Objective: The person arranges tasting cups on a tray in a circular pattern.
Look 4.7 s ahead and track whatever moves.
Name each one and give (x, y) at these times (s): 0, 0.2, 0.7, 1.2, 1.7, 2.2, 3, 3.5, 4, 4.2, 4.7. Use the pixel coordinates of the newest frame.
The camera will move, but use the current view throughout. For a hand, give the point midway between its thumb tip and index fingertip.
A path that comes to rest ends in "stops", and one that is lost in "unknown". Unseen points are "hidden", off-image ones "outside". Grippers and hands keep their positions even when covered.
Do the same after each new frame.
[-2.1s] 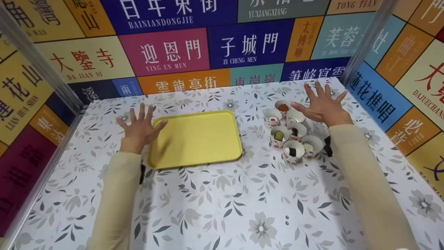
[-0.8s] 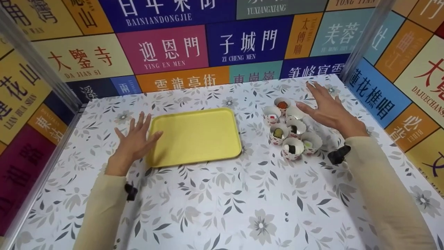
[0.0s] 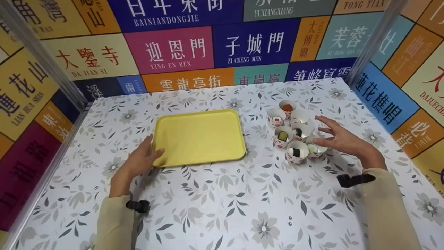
paper cup with pale green food: (316, 147) (316, 147) (316, 147) (316, 146) (316, 146) (316, 146) (319, 144) (319, 137) (311, 134) (307, 133) (285, 134)
left hand: (161, 137) (163, 141) (165, 148) (165, 150) (167, 153) (166, 151) (160, 145) stops
right hand: (318, 125) (318, 131) (315, 139) (315, 138) (315, 138) (317, 135) (320, 136) (317, 132) (310, 129) (305, 128) (285, 128)

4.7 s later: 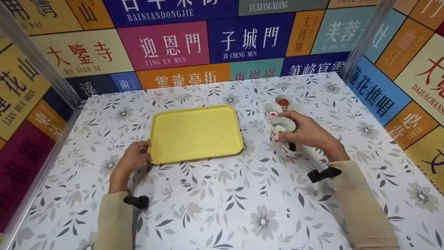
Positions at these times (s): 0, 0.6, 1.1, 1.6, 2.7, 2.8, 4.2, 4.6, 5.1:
paper cup with pale green food: (282, 128) (259, 122) (245, 114) (226, 113) (207, 113) (206, 113) (194, 112) stops
right hand: (282, 122) (259, 117) (244, 108) (226, 107) (209, 109) (208, 108) (202, 106) (205, 103) (219, 99)

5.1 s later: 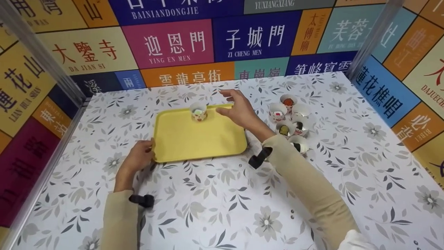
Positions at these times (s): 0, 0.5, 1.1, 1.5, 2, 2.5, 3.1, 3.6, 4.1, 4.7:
right hand: (223, 98) (249, 103) (275, 111) (289, 119) (301, 130) (303, 139) (300, 142) (299, 141) (299, 141) (294, 140)

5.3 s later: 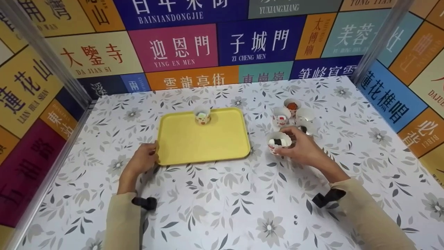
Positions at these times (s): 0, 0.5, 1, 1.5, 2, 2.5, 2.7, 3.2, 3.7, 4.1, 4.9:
paper cup with seaweed-banded white sushi: (279, 143) (264, 136) (252, 132) (237, 127) (225, 124) (219, 122) stops
right hand: (282, 138) (269, 131) (257, 127) (241, 123) (228, 120) (223, 117) (223, 115) (222, 114) (222, 114) (222, 114) (240, 106)

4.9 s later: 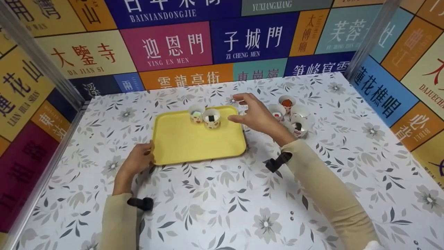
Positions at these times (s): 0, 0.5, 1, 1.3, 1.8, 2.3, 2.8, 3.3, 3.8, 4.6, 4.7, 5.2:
paper cup with dark seaweed sushi: (300, 127) (300, 127) (300, 127) (300, 127) (300, 127) (300, 127) (300, 127) (301, 127) (303, 126) (309, 114) (307, 113) (289, 115)
right hand: (235, 104) (260, 100) (289, 99) (300, 101) (308, 107) (310, 117) (308, 122) (304, 125) (305, 123) (312, 110) (310, 109) (294, 110)

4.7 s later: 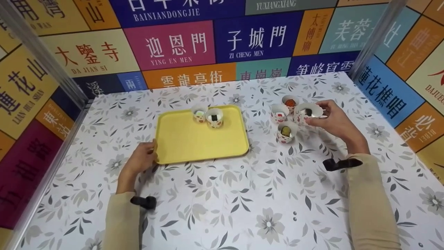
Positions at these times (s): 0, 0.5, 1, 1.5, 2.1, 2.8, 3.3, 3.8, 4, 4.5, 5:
paper cup with dark seaweed sushi: (311, 113) (292, 115) (277, 120) (266, 121) (243, 120) (224, 127) (217, 130) stops
right hand: (314, 109) (298, 110) (282, 116) (270, 117) (248, 117) (228, 124) (222, 128) (222, 128) (222, 127) (223, 126) (231, 122)

